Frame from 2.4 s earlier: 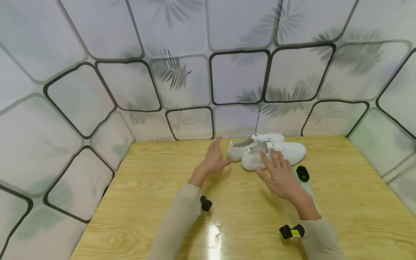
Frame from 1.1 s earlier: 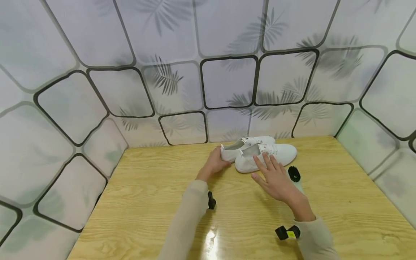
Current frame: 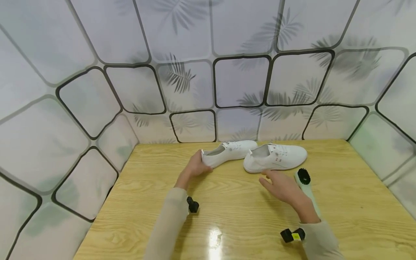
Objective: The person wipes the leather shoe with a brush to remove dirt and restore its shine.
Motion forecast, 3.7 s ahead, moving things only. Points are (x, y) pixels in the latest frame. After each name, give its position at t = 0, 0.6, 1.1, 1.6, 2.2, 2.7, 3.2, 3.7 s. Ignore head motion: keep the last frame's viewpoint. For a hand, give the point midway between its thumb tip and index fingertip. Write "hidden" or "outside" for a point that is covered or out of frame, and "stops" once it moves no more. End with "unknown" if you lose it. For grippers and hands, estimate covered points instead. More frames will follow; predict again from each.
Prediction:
white leather shoe: (229, 152) (217, 159) (209, 165) (205, 172) (211, 179) (226, 180) (227, 182) (232, 184)
left hand: (209, 162) (196, 170) (189, 177) (182, 181) (187, 184) (201, 184) (201, 185) (205, 187)
right hand: (260, 176) (261, 180) (262, 180) (263, 181) (270, 177) (274, 174) (279, 175) (281, 176)

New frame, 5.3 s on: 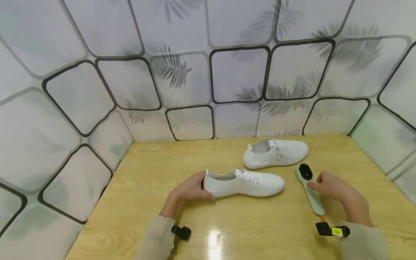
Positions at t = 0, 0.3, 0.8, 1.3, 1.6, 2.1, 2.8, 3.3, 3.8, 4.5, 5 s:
white leather shoe: (244, 184) (243, 178) (243, 174) (242, 172) stops
pale green shoe brush: (310, 188) (310, 188) (310, 188) (310, 188) (310, 188) (310, 188) (300, 183) (304, 182) (303, 165) (293, 155) (276, 154)
left hand: (216, 187) (215, 186) (215, 181) (214, 176) (215, 175) stops
right hand: (313, 181) (312, 181) (312, 182) (312, 183) (311, 184) (309, 189) (307, 192) (308, 189) (306, 171) (288, 156) (283, 153)

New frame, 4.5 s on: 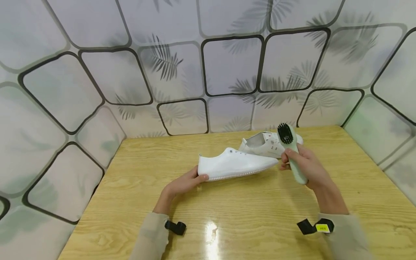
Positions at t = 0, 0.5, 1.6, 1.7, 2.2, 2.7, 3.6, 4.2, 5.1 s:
pale green shoe brush: (292, 152) (282, 157) (224, 160) (216, 162) (215, 165) (213, 164) (214, 165) (205, 169) (213, 168)
right hand: (283, 150) (278, 147) (218, 154) (212, 157) (210, 163) (208, 163) (208, 164) (202, 169) (208, 168)

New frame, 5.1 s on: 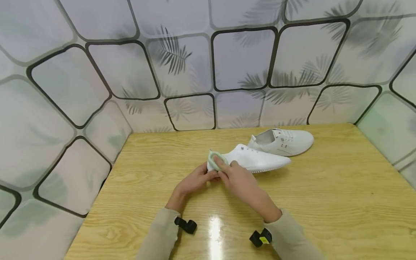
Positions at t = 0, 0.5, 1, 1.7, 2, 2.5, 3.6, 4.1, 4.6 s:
pale green shoe brush: (222, 165) (225, 167) (228, 167) (238, 162) (239, 168) (242, 165) (238, 163) (243, 164) (242, 162)
right hand: (216, 165) (222, 165) (223, 165) (233, 161) (233, 165) (236, 164) (235, 162) stops

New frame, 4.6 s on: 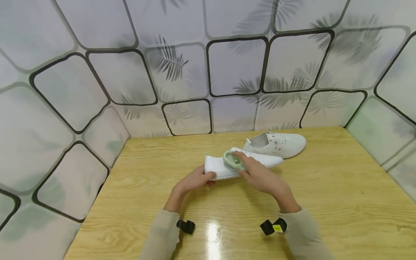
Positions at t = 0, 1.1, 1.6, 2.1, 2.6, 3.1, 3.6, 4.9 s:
pale green shoe brush: (238, 163) (236, 167) (236, 166) (243, 164) (245, 164) (251, 167) (251, 166) (249, 160)
right hand: (234, 163) (235, 166) (235, 166) (239, 164) (242, 164) (247, 164) (246, 164) (245, 160)

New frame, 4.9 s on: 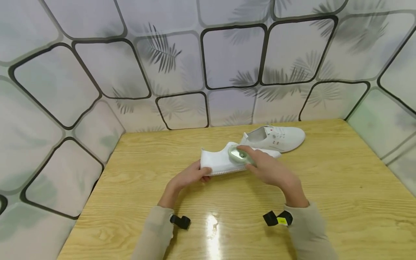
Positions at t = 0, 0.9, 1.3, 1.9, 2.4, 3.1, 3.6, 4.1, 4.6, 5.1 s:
pale green shoe brush: (245, 157) (262, 156) (253, 160) (267, 156) (263, 158) (265, 152) (272, 151) (283, 154) (290, 155) (249, 156)
right hand: (241, 157) (254, 154) (248, 158) (259, 154) (256, 156) (260, 151) (266, 149) (277, 152) (282, 153) (245, 152)

